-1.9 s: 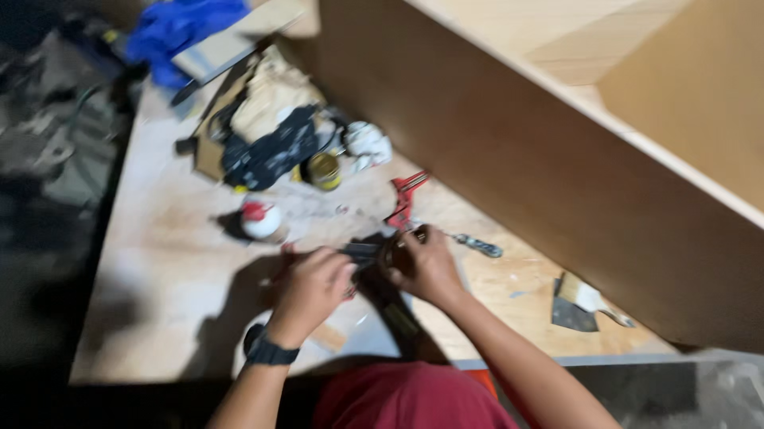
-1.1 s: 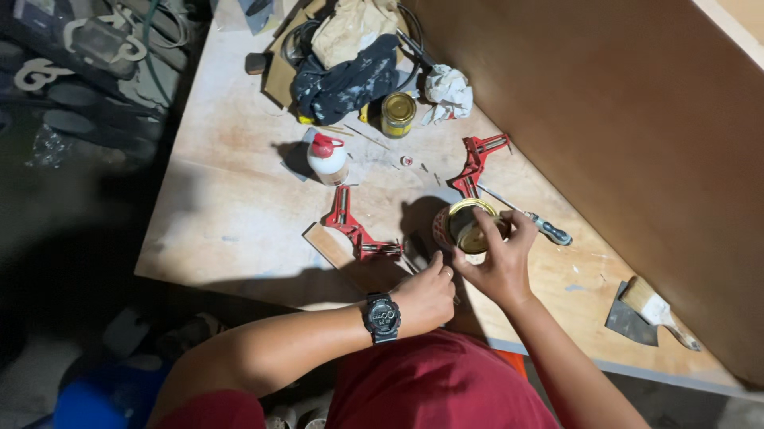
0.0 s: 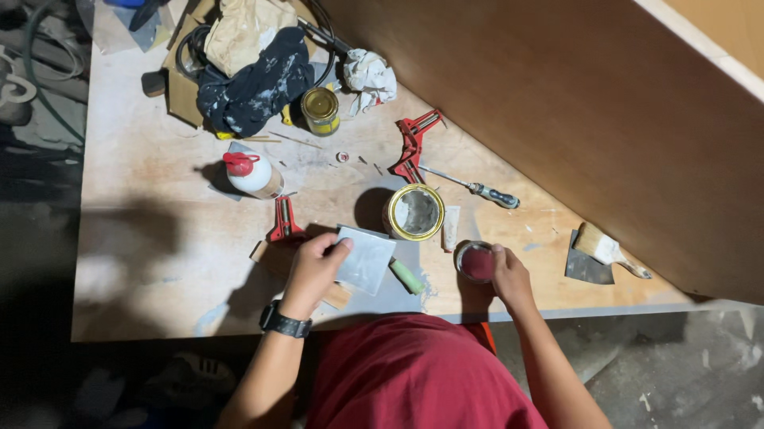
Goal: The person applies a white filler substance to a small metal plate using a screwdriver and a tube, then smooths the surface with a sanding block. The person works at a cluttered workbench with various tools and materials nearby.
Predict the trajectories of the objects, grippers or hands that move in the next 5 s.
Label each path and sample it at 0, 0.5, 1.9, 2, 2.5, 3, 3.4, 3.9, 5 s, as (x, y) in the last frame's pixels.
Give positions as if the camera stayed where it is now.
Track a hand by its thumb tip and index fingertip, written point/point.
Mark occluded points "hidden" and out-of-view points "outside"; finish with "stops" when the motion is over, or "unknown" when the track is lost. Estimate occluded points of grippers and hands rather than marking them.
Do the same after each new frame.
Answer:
pair of square metal scraper plates: (364, 259) (352, 245) (331, 219) (332, 219) (337, 216) (338, 216) (341, 217) (338, 216) (392, 210)
long screwdriver with green and black handle: (474, 188) (476, 188) (516, 214) (506, 218) (465, 217) (455, 208) (458, 205) (493, 214) (506, 227)
left hand: (351, 246)/(348, 244) (331, 224)/(339, 230) (320, 221)/(321, 215) (320, 214)/(318, 211) (331, 219)/(325, 211) (336, 222)/(330, 207) (338, 224)/(330, 209) (338, 221)/(329, 208) (381, 200)/(378, 196)
right hand: (493, 243)/(494, 247) (489, 204)/(490, 184) (537, 223)/(566, 214) (518, 225)/(555, 210) (465, 224)/(485, 205) (454, 212)/(473, 198) (466, 198)/(483, 191) (522, 209)/(530, 209) (533, 223)/(538, 220)

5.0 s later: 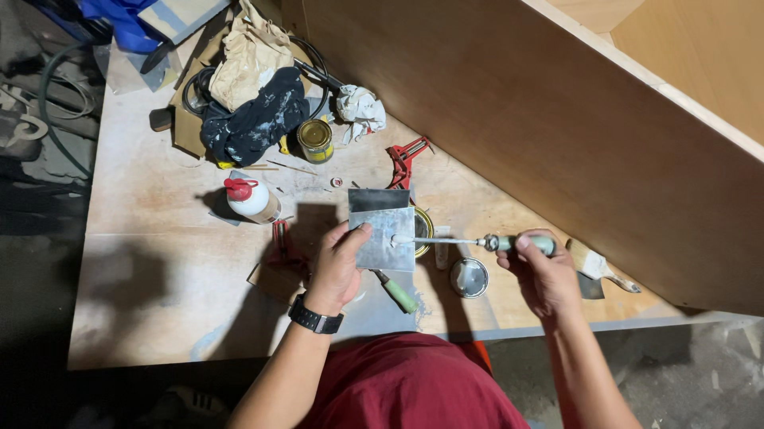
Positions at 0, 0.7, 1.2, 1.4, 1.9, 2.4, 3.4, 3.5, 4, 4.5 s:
pair of square metal scraper plates: (382, 231) (382, 233) (382, 234) (381, 233) (381, 235) (340, 221) (335, 231) (333, 230) (349, 225) (341, 228)
long screwdriver with green and black handle: (489, 243) (481, 261) (479, 263) (473, 270) (474, 267) (500, 243) (452, 231) (457, 232) (476, 237) (473, 242)
left hand: (371, 221)/(369, 218) (373, 221)/(373, 218) (377, 219)/(376, 218) (374, 223)/(374, 221) (375, 223)/(375, 220) (328, 211)/(302, 215) (330, 222)/(316, 222) (327, 222)/(319, 223) (344, 217)/(332, 216) (334, 222)/(318, 221)
right hand: (517, 240)/(522, 238) (496, 273)/(496, 263) (495, 277)/(485, 253) (488, 290)/(478, 261) (491, 288)/(482, 260) (517, 255)/(514, 237) (461, 232)/(461, 234) (469, 238)/(469, 236) (489, 246)/(486, 239) (485, 253)/(484, 242)

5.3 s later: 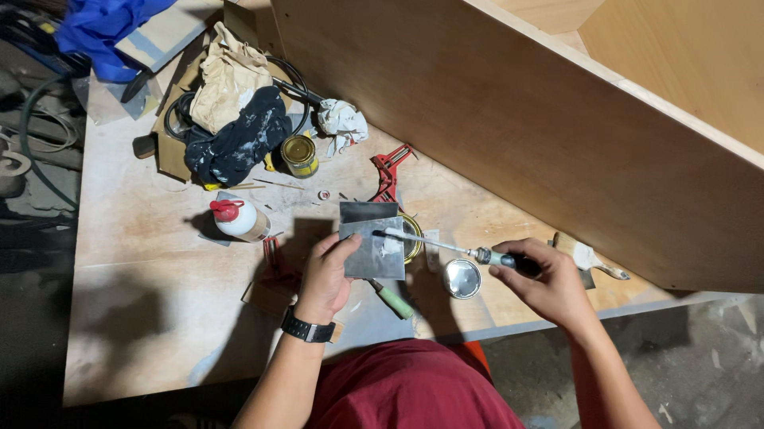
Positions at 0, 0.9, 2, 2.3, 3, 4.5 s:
pair of square metal scraper plates: (372, 242) (376, 245) (384, 249) (384, 251) (387, 250) (344, 257)
long screwdriver with green and black handle: (481, 255) (477, 259) (483, 270) (484, 275) (490, 286) (473, 236)
left hand: (364, 232)/(361, 233) (371, 232)/(366, 233) (373, 238)/(371, 235) (367, 245)/(363, 242) (381, 239)/(378, 239) (326, 259)/(322, 253)
right hand: (495, 270)/(495, 251) (488, 270)/(488, 255) (489, 279)/(486, 264) (490, 281)/(484, 274) (501, 276)/(512, 307) (479, 250)/(490, 241)

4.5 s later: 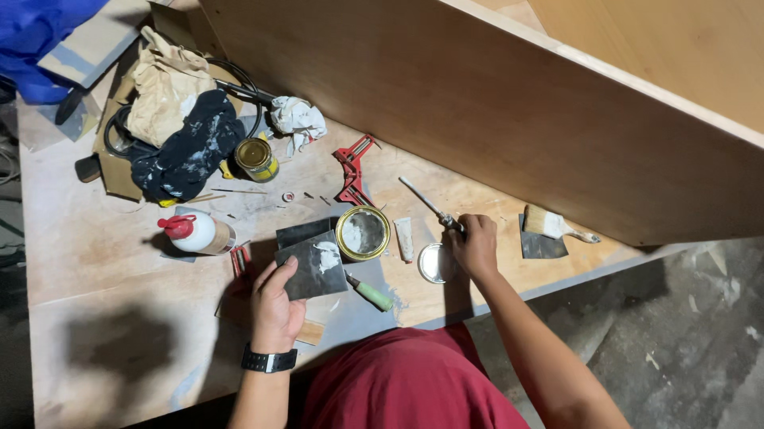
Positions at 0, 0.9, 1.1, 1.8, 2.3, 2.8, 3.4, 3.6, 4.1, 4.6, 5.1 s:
round metal can lid: (436, 263) (407, 209) (367, 228) (354, 229) (360, 221) (360, 221) (360, 221) (360, 221) (360, 221) (360, 221) hidden
pair of square metal scraper plates: (312, 259) (284, 255) (275, 261) (271, 262) (248, 281) (265, 315) (351, 272) (368, 261) (374, 256) (364, 252) (358, 250)
small white squeeze tube: (403, 238) (403, 238) (403, 238) (403, 238) (403, 238) (395, 241) (449, 239) (461, 246) (466, 242) (460, 244) (444, 237)
left hand: (293, 264)/(288, 257) (270, 252)/(265, 249) (260, 259)/(254, 254) (254, 261)/(251, 255) (232, 282)/(231, 281) (252, 314)/(251, 315) (339, 261)/(330, 263) (364, 244)/(350, 247) (371, 238)/(352, 240) (354, 240)/(340, 244) (342, 247)/(344, 243)
right hand: (452, 233)/(462, 223) (424, 234)/(411, 221) (382, 253)/(368, 250) (359, 243)/(356, 206) (323, 297)/(325, 292) (399, 264)/(398, 259) (435, 244)/(433, 237) (479, 232)/(445, 226) (489, 226)/(450, 215) (469, 230)/(453, 224) (447, 231)/(434, 225)

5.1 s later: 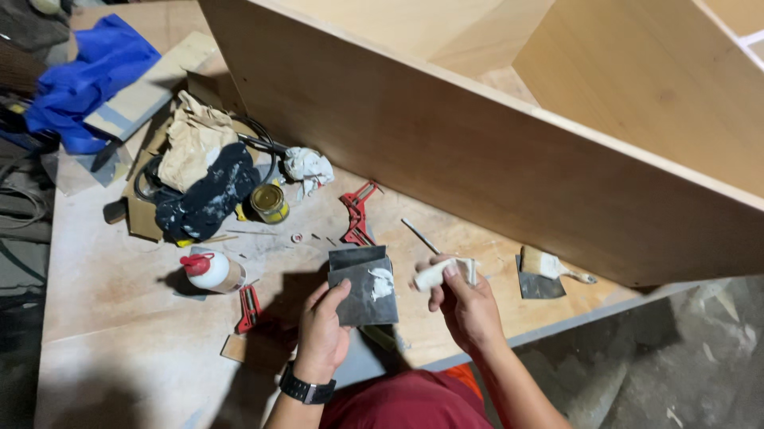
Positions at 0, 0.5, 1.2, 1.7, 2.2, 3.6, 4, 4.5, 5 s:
pair of square metal scraper plates: (363, 286) (365, 279) (370, 276) (376, 277) (381, 279) stops
small white squeeze tube: (443, 273) (444, 266) (454, 266) (461, 269) (462, 274) (458, 275) stops
left hand: (348, 283)/(349, 279) (352, 276)/(354, 269) (355, 272)/(357, 266) (360, 274)/(362, 267) (371, 266)/(360, 271) (379, 265)/(365, 271) stops

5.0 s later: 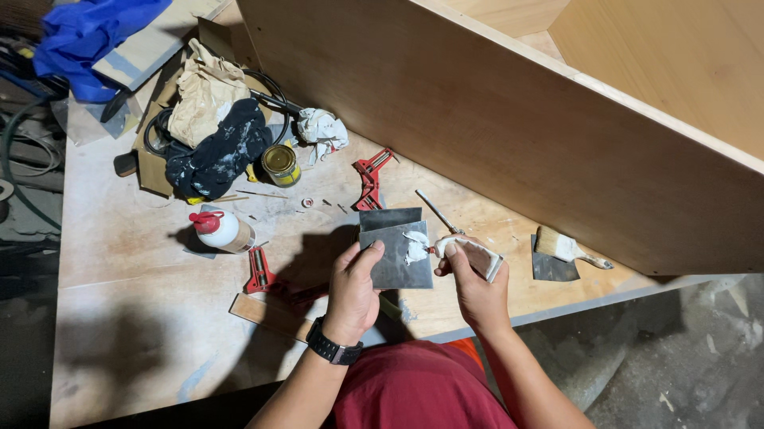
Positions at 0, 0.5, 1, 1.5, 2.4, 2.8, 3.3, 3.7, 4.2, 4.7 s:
pair of square metal scraper plates: (395, 249) (395, 248) (396, 250) (395, 251) (377, 260) (381, 270) (410, 280) (449, 310) (548, 297) (693, 348)
small white squeeze tube: (469, 254) (468, 253) (466, 253) (451, 256) (424, 257) (434, 244) stops
left hand: (389, 236)/(380, 244) (387, 238)/(381, 246) (387, 238)/(375, 243) (381, 241)/(376, 246) (368, 255)/(372, 253) (365, 262)/(375, 255) (394, 276)/(405, 271) (451, 305)/(451, 308) (537, 297)/(540, 304) (685, 339)/(688, 346)
right hand: (448, 245)/(445, 241) (449, 245)/(446, 239) (448, 243)/(444, 238) (435, 252)/(428, 245) (435, 260)/(434, 253) (439, 251)/(435, 264) (453, 258)/(442, 252) (469, 269)/(459, 261) (595, 312)/(596, 328) outside/(758, 389)

